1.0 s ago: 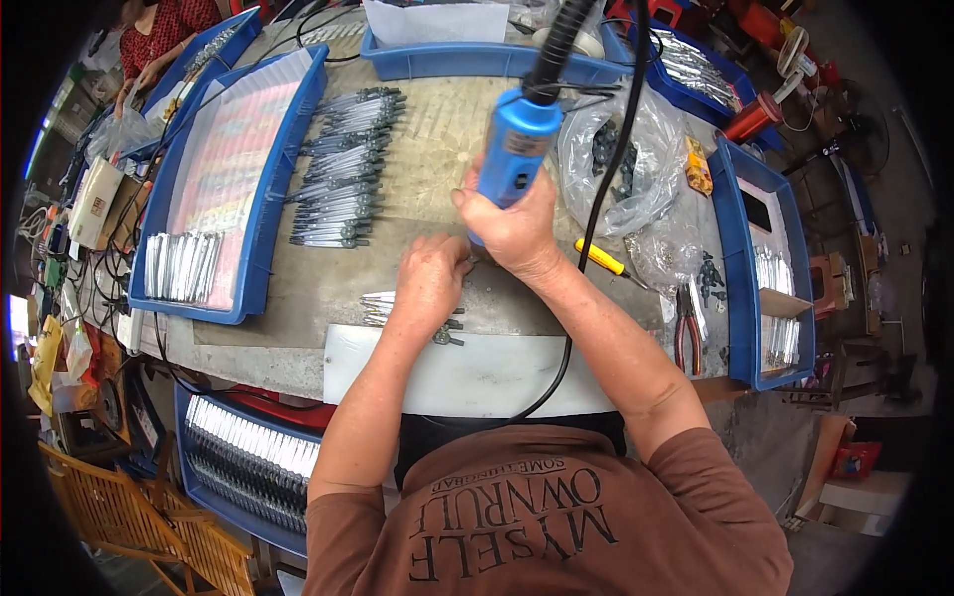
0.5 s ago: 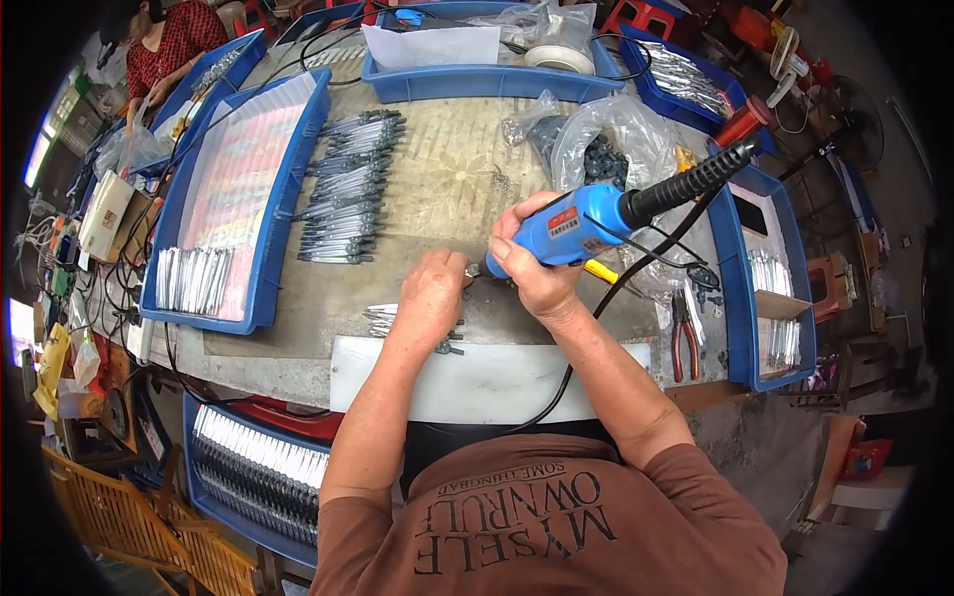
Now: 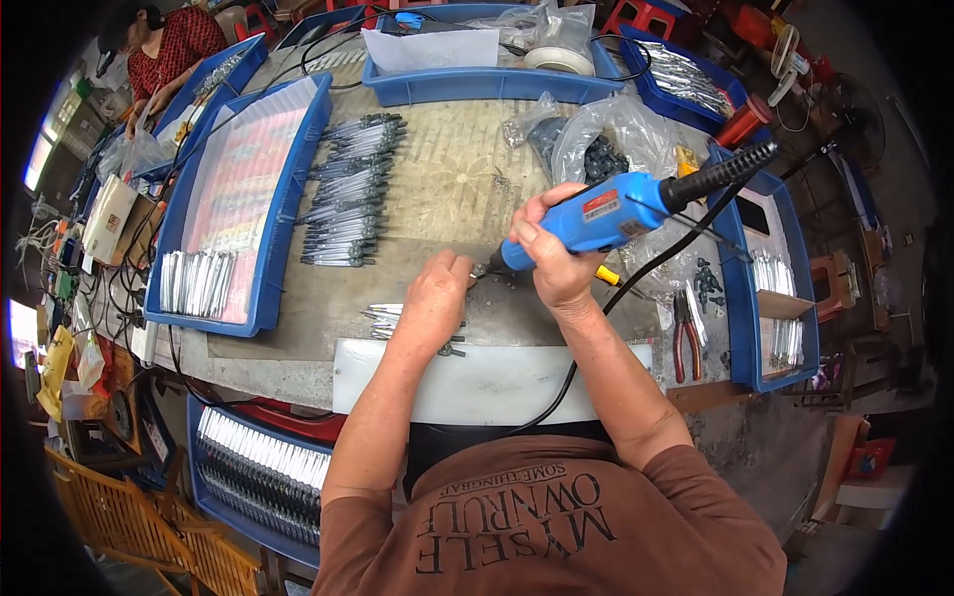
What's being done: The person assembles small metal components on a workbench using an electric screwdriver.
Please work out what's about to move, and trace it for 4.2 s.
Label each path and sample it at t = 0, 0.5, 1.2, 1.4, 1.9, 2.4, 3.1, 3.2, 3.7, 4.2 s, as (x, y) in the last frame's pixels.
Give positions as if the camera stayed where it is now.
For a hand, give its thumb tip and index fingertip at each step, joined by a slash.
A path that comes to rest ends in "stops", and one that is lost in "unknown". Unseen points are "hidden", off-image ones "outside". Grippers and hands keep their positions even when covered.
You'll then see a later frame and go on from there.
blue electric screwdriver: (601, 218) (628, 214) (634, 214) (635, 214) (630, 210) (596, 194) (596, 195) (595, 194) (522, 166) (545, 169)
right hand: (522, 226)/(544, 196) (574, 214)/(592, 188) (583, 210)/(594, 193) (583, 209)/(596, 193) (578, 208)/(592, 191) (536, 205)/(552, 183) (537, 205)/(552, 184) (535, 204)/(553, 183) (476, 201)/(490, 180) (486, 204)/(505, 186)

